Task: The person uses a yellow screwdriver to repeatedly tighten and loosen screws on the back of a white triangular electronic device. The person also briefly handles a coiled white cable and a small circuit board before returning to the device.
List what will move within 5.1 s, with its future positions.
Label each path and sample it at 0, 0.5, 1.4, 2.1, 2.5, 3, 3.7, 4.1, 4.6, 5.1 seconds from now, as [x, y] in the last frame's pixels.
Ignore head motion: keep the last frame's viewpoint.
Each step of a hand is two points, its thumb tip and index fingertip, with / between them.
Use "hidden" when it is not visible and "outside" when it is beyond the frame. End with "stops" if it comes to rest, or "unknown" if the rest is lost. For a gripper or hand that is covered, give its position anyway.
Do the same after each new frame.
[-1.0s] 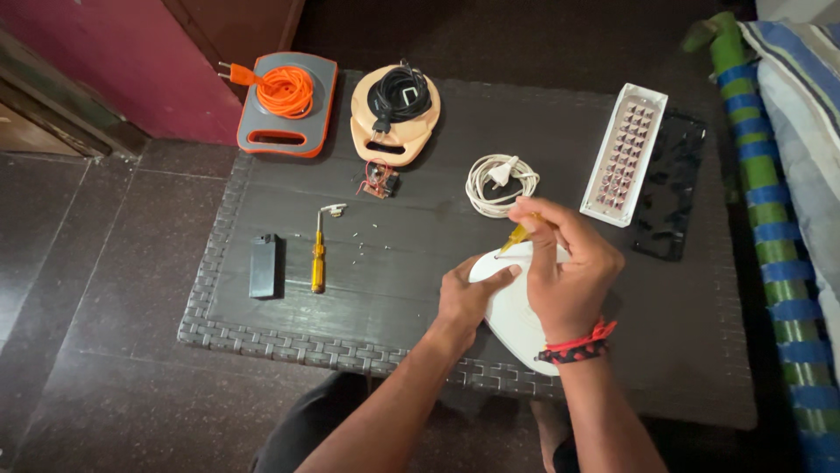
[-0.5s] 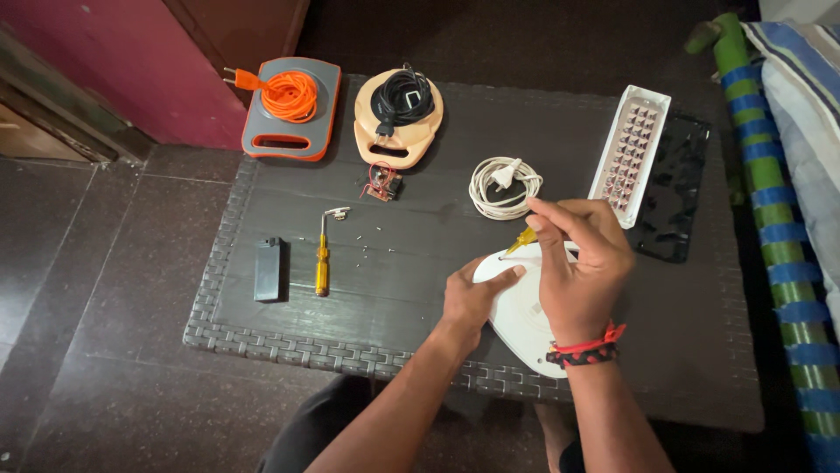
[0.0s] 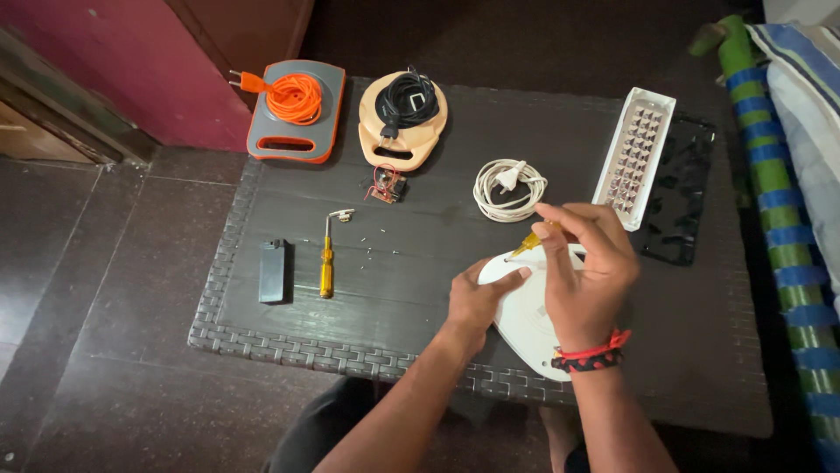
right hand: [542, 223]/[543, 204] [540, 224]/[541, 206] [535, 226]/[538, 212] [559, 223]/[543, 205] [557, 221]/[546, 197] [554, 222]/[541, 202] [543, 231]/[536, 207] [559, 239]/[538, 208] [543, 232]/[538, 210] [542, 225]/[536, 210]

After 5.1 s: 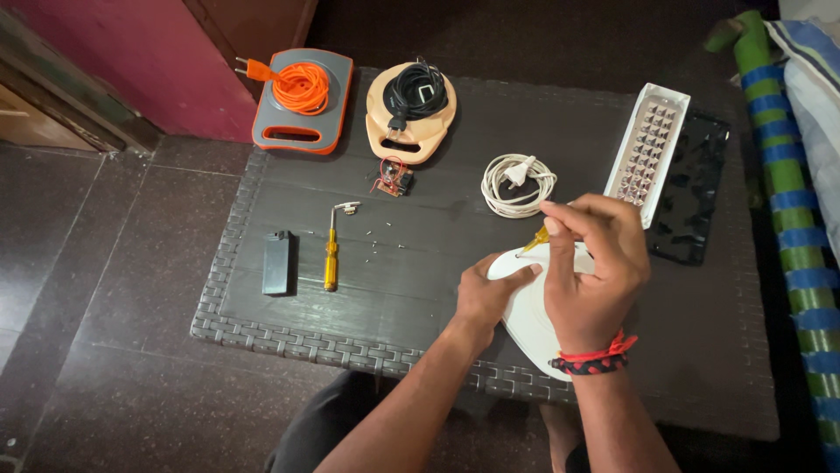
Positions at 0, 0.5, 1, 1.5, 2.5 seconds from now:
left hand: [534, 271]/[523, 261] [535, 271]/[522, 259] [540, 275]/[521, 259] [546, 283]/[522, 265] [545, 268]/[518, 250]

